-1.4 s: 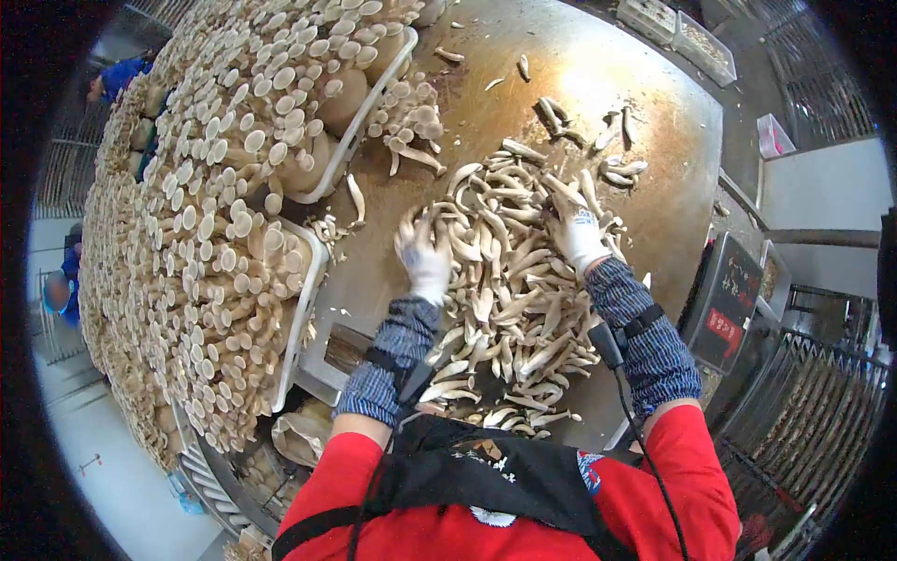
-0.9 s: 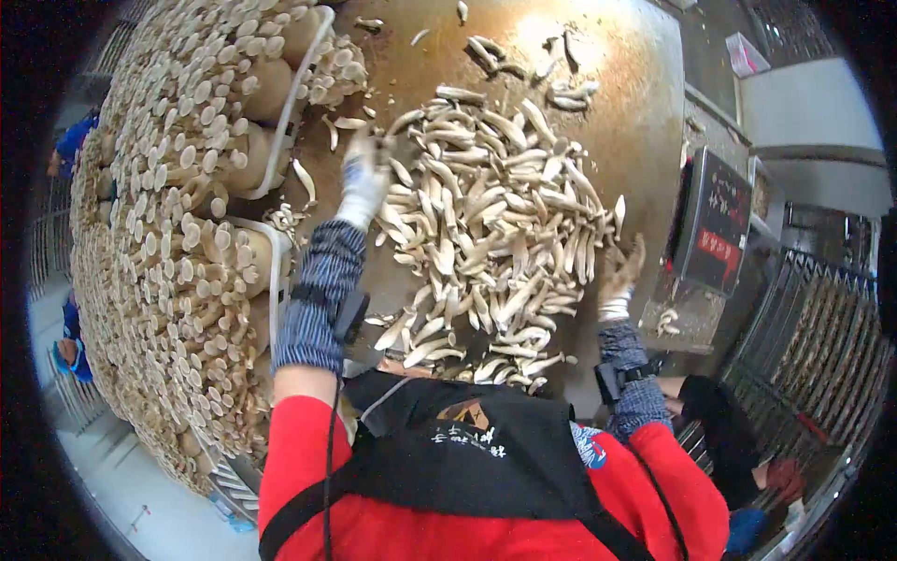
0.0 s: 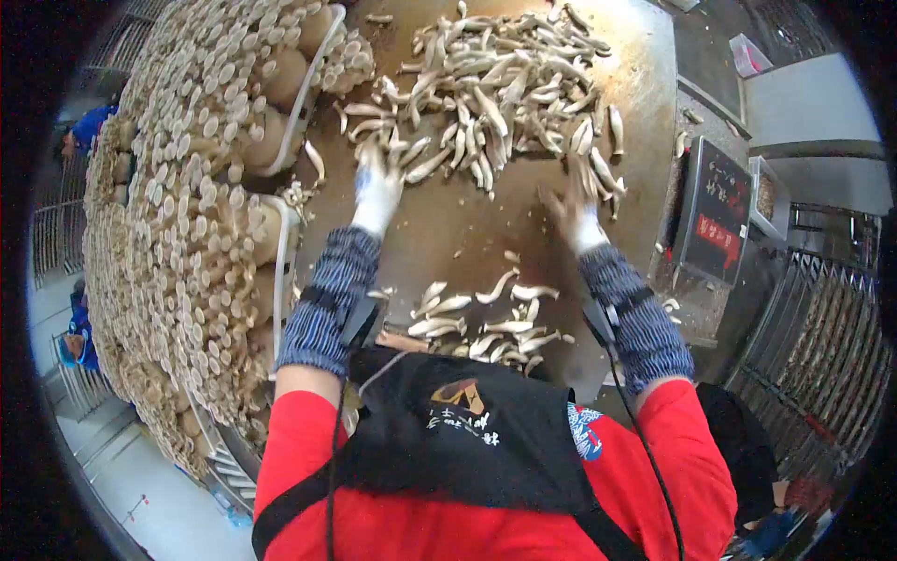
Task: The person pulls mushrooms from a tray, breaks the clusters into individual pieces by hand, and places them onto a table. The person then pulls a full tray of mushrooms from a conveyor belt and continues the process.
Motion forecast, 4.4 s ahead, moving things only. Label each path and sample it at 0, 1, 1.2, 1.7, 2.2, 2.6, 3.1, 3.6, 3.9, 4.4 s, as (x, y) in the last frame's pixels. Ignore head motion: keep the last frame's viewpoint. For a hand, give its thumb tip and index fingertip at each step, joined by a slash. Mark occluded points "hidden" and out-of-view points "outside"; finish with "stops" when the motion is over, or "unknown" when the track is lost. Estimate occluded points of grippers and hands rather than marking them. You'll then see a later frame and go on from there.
pile of separated mushrooms: (491, 98) (488, 98) (481, 98) (490, 98) (503, 103) (503, 103) (484, 92) (471, 123) stops
cleaver with wooden handle: (392, 338) (392, 338) (392, 338) (392, 338) (392, 338) (392, 338) (392, 338) (392, 338) (355, 328) (360, 299)
handful of small mushroom scraps: hidden hidden hidden hidden (387, 91) (361, 204) (328, 379) (344, 372) (332, 415) hidden
left hand: (400, 155)/(386, 138) (373, 226)/(372, 225) (331, 311)/(335, 308) (391, 138)/(375, 132) (403, 103)/(392, 96) (365, 205)/(374, 208) (331, 369)/(325, 371) (349, 372)/(349, 360) (327, 411)/(329, 410) (256, 350)/(243, 354)
right hand: (541, 196)/(572, 154) (497, 162)/(517, 136) (493, 139)/(516, 118) (523, 140)/(548, 116) (572, 288)/(573, 279) (488, 250)/(486, 232) (396, 122)/(411, 119) (377, 406)/(363, 391) (404, 365)/(397, 345) (381, 350)/(383, 327)

